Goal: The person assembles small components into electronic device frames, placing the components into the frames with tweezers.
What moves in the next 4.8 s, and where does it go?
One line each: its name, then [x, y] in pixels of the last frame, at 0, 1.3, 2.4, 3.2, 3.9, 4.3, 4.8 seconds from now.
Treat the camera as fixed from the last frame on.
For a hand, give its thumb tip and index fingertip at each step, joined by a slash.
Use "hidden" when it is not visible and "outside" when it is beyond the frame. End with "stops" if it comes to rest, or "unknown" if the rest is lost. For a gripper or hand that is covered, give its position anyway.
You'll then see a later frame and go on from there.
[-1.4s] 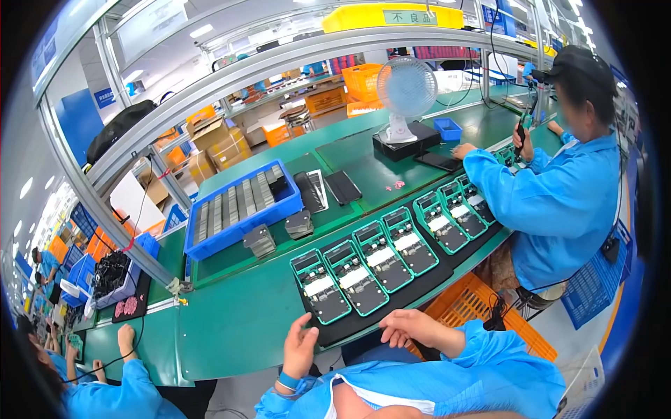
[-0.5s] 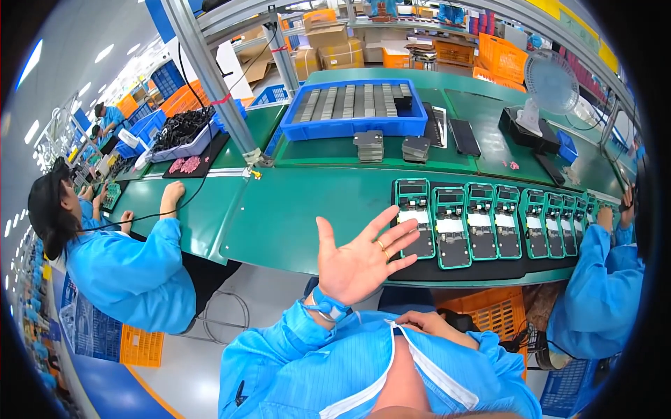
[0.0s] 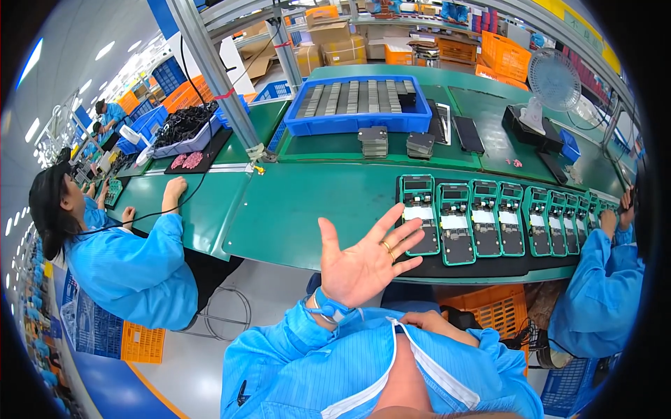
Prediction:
left hand: [320, 216]/[404, 208] [321, 221]/[400, 212] [328, 224]/[407, 219] [313, 203]/[367, 208] [316, 200]/[368, 211] [318, 200]/[371, 211] [306, 199]/[363, 200]
right hand: [400, 330]/[396, 330] [364, 331]/[346, 297] [363, 331]/[349, 298] [329, 281]/[316, 257] [328, 279]/[312, 259] [331, 272]/[319, 246] [348, 273]/[344, 264]

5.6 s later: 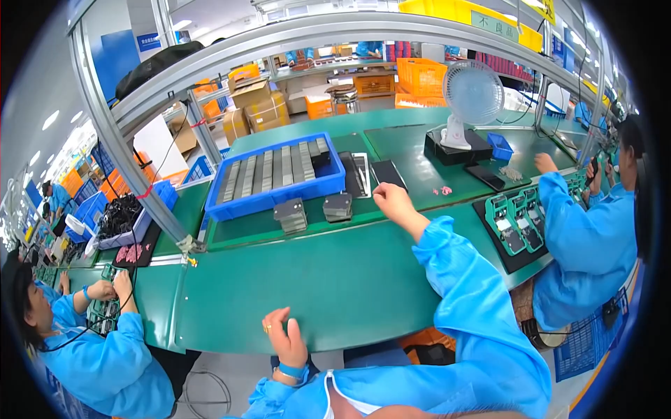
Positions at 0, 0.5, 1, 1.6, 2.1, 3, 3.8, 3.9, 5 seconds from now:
metal tweezers: [359, 176] [359, 176] [387, 179] [337, 348] [367, 366] [380, 359] [382, 372] [383, 344] hidden
left hand: [297, 327]/[293, 316] [331, 351]/[315, 337] [328, 345]/[313, 332] [301, 329]/[393, 300] [307, 342]/[401, 314] [316, 352]/[419, 318] [323, 349]/[428, 318] [326, 346]/[417, 316] [321, 343]/[393, 308]
right hand: [377, 197]/[377, 196] [380, 178]/[381, 179] [391, 155]/[393, 157] [373, 381]/[352, 383] [396, 395]/[376, 403] [410, 390]/[386, 401] [418, 392]/[389, 404] [410, 390]/[389, 388] [378, 363]/[369, 377]

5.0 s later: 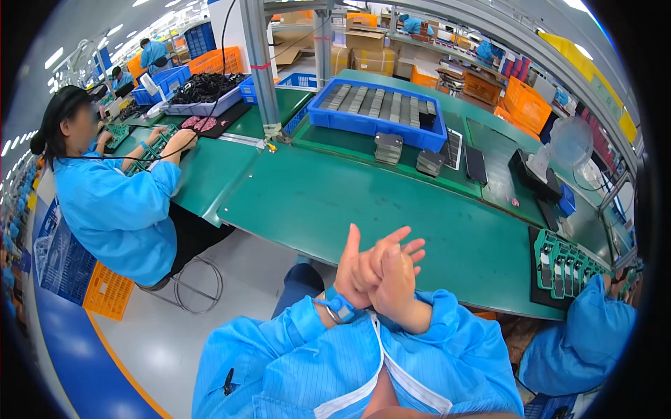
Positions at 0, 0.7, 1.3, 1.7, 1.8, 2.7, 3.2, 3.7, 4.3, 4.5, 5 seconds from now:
metal tweezers: hidden hidden hidden hidden hidden hidden [421, 259] [385, 283] [375, 289] [380, 302] [381, 287]
left hand: [351, 224]/[410, 229] [349, 228]/[409, 231] [355, 232]/[413, 237] [359, 235]/[418, 241] [355, 235]/[412, 239] [353, 234]/[414, 241] [335, 230]/[400, 230] [321, 224]/[389, 228] [329, 227]/[393, 232] [336, 229]/[397, 237] [337, 225]/[402, 231]
right hand: [382, 255]/[368, 269] [389, 266]/[374, 282] [368, 266]/[350, 264] [399, 279]/[383, 298] [397, 278]/[381, 297] [371, 273]/[356, 279] [408, 269]/[385, 290] [362, 292]/[360, 281] [356, 297]/[354, 284] [361, 308]/[358, 298] [357, 300]/[355, 285]

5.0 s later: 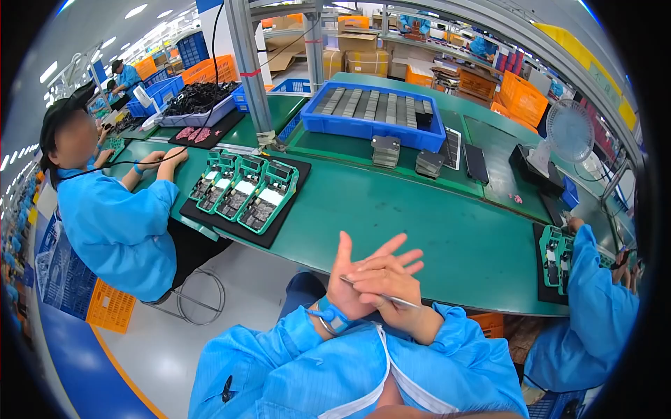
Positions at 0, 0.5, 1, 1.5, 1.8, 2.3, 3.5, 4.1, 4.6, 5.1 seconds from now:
metal tweezers: [384, 295] [391, 316] [385, 310] [388, 327] [380, 319] [380, 326] [384, 314] [387, 317] [386, 300] [385, 289]
right hand: [360, 309]/[357, 294] [362, 321]/[360, 306] [358, 308]/[356, 297] [353, 328]/[353, 311] [348, 319]/[350, 304] [351, 326]/[348, 312] [351, 308]/[353, 297] [359, 317]/[359, 305] [359, 305]/[359, 292] [359, 294]/[359, 286]

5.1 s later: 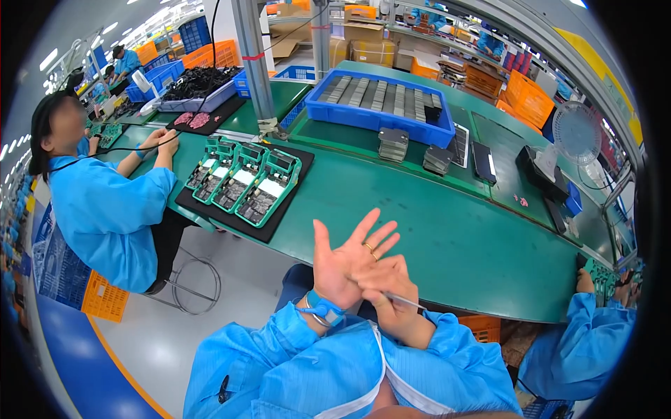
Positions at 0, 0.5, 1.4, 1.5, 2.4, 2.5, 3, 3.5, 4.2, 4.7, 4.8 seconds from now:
metal tweezers: [390, 294] [407, 284] [390, 301] [389, 281] [391, 299] [391, 309] [396, 293] [389, 316] [389, 320] [392, 294] [390, 290]
left hand: [313, 221]/[381, 215] [349, 232]/[398, 223] [368, 241]/[400, 248] [366, 243]/[399, 246] [364, 233]/[397, 239] stops
right hand: [362, 298]/[362, 290] [394, 290]/[387, 284] [355, 301]/[358, 294] [359, 286]/[360, 281] [358, 292]/[363, 286] [358, 298]/[362, 294] [364, 289]/[366, 286] [356, 305]/[358, 303] [356, 303]/[356, 299] [360, 289]/[360, 286] [360, 287]/[359, 283]

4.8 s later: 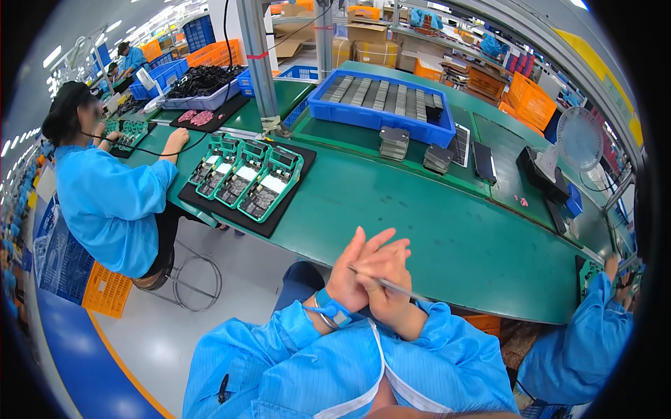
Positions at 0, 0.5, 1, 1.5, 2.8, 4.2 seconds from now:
metal tweezers: [389, 284] [380, 313] [392, 295] [421, 275] [396, 278] [386, 282]
left hand: [358, 230]/[396, 231] [356, 228]/[395, 234] [348, 229]/[393, 235] [334, 220]/[402, 229] [352, 213]/[403, 229] unknown
right hand: [360, 280]/[359, 276] [353, 300]/[354, 297] [356, 287]/[357, 282] [391, 279]/[391, 277] [381, 294]/[388, 276] [393, 298]/[378, 277]

